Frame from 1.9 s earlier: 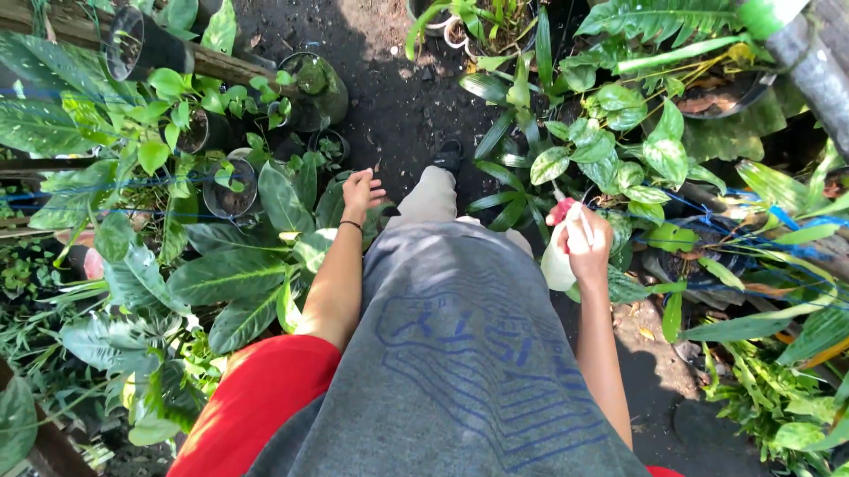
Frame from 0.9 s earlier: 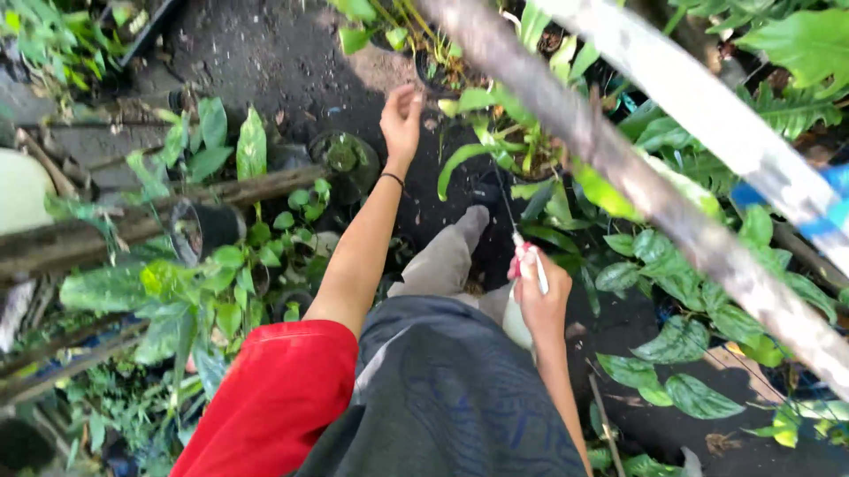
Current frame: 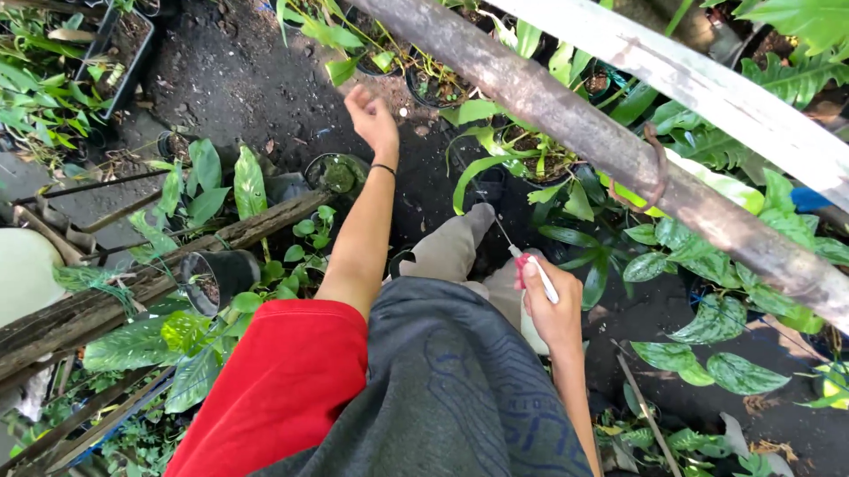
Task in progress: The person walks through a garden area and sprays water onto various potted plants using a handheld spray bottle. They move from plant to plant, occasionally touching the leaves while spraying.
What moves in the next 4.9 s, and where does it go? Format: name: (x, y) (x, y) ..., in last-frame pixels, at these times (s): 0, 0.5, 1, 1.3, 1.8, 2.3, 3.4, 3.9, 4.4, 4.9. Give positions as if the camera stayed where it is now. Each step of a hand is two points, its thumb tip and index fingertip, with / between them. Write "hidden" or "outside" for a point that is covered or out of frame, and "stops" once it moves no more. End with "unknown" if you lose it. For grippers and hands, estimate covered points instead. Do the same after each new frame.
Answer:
white spray bottle with pink nozzle: (535, 305) (562, 314) (703, 424) outside outside outside outside outside outside outside
left hand: (379, 98)/(364, 84) (437, 185)/(437, 186) (525, 261)/(524, 251) (605, 306)/(598, 291) (687, 412)/(669, 394) outside outside outside outside outside
right hand: (529, 264)/(516, 274) (557, 303)/(552, 302) (699, 422)/(703, 397) outside outside outside outside outside outside outside

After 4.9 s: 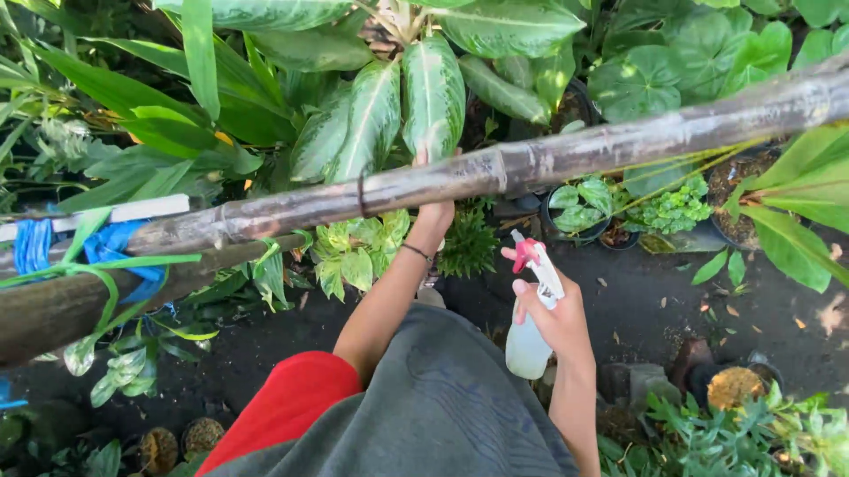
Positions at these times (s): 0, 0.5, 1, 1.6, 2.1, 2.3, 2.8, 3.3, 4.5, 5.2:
white spray bottle with pink nozzle: (531, 322) (528, 275) (569, 235) (595, 212) (605, 214) (604, 219) (594, 215) (589, 216) (615, 240) (608, 229)
left hand: (427, 166)/(434, 151) (440, 137)/(440, 131) (480, 150)/(468, 147) (511, 64)/(495, 61) (497, 66)/(492, 72) (490, 80)/(486, 77) (462, 123)/(474, 115) (475, 100)/(494, 87) (531, 90)/(514, 41) (531, 91)/(514, 47)
right hand: (519, 285)/(519, 252) (513, 224)/(511, 221) (546, 183)/(539, 168) (577, 146)/(575, 132) (596, 152)/(587, 148) (592, 170)/(584, 159) (597, 179)/(590, 164) (598, 175)/(595, 152) (621, 191)/(619, 199) (617, 182)/(616, 164)

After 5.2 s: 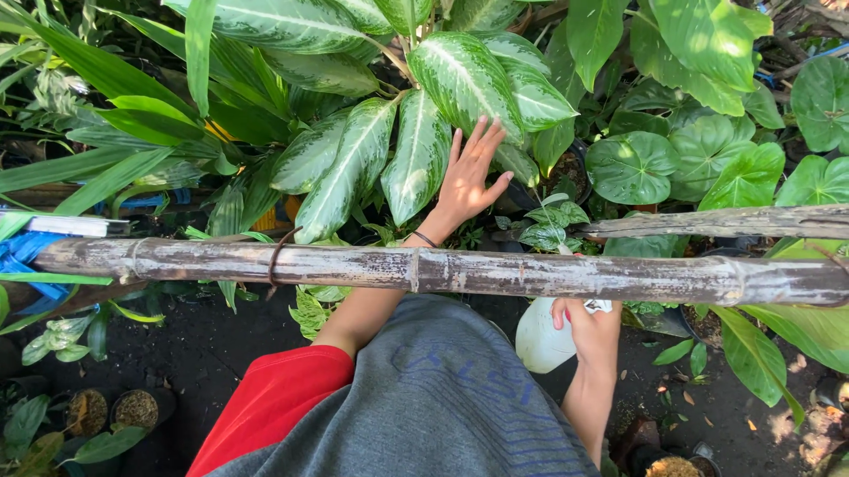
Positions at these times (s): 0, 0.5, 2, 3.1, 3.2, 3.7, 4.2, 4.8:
white spray bottle with pink nozzle: (550, 329) (554, 319) (539, 300) (527, 323) (530, 324) (545, 324) (554, 328) (557, 320)
left hand: (510, 175)/(501, 131) (489, 190)/(470, 143) (429, 183)/(396, 152) (422, 182)/(416, 170) (424, 182)/(418, 170) (444, 191)/(442, 183) (453, 208)/(467, 203) (472, 166)/(471, 147)
right hand: (568, 286)/(572, 267) (582, 272)/(584, 255) (580, 264)/(578, 239) (503, 290)/(495, 287) (503, 293)/(496, 289) (533, 286)/(522, 284) (552, 277)/(538, 278) (563, 268)/(550, 277)

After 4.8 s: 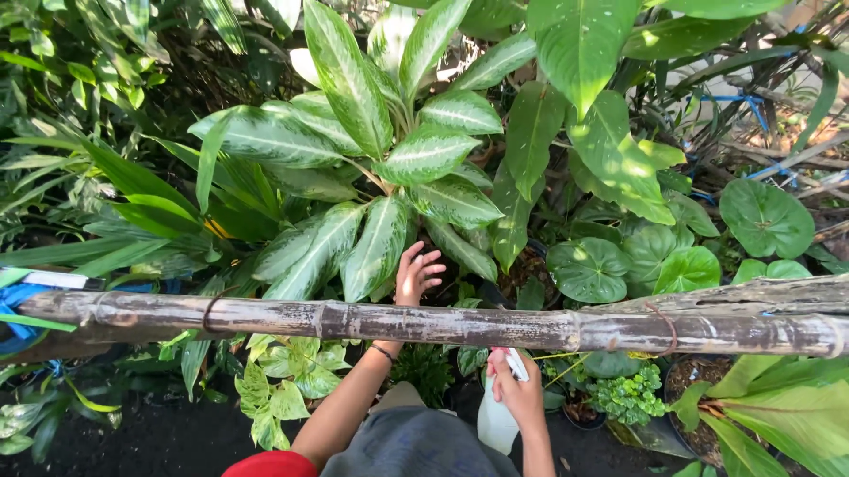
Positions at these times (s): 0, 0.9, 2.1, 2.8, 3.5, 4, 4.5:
white spray bottle with pink nozzle: (497, 407) (505, 413) outside outside outside outside outside
left hand: (418, 258)/(421, 243) (441, 284)/(435, 273) (455, 426)/(465, 407) (431, 418)/(445, 414) outside outside outside
right hand: (499, 352)/(491, 362) (492, 370)/(488, 364) outside outside outside outside outside

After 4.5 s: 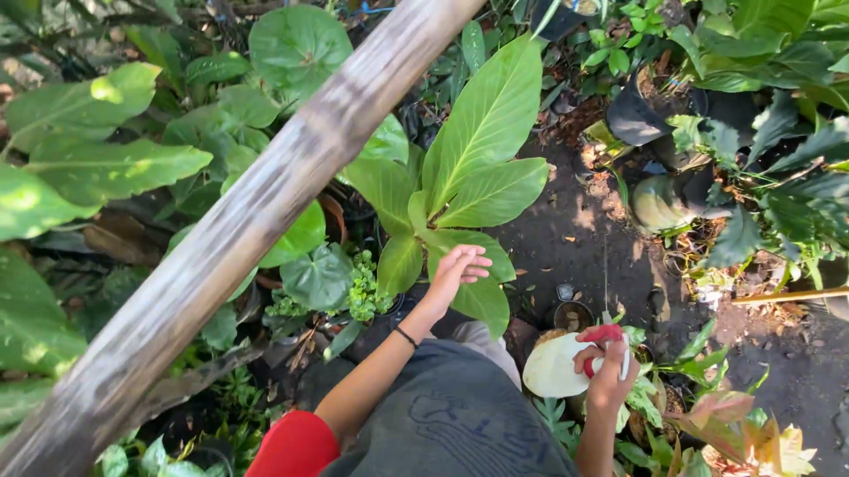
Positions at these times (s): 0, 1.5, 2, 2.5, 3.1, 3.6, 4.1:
white spray bottle with pink nozzle: (568, 363) hidden hidden (665, 4) outside outside outside
left hand: (468, 253)/(480, 254) (602, 52)/(594, 50) (577, 61)/(556, 57) outside outside unknown

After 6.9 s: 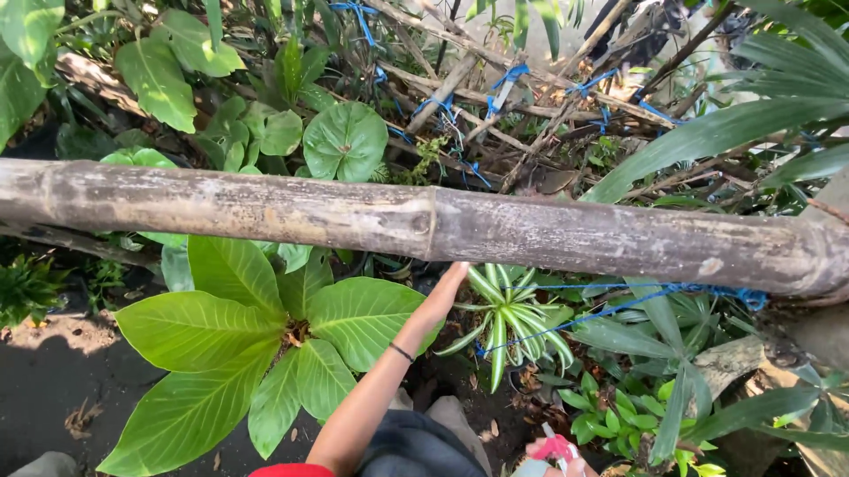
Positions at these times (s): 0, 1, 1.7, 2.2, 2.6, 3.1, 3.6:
white spray bottle with pink nozzle: hidden (564, 408) (568, 397) (522, 450) (533, 461) (529, 468) outside
left hand: (465, 265)/(470, 252) (474, 302)/(484, 276) (469, 312)/(477, 279) (446, 266)/(474, 270) (435, 270)/(475, 267) (447, 313)/(445, 289) (447, 325)/(443, 307)

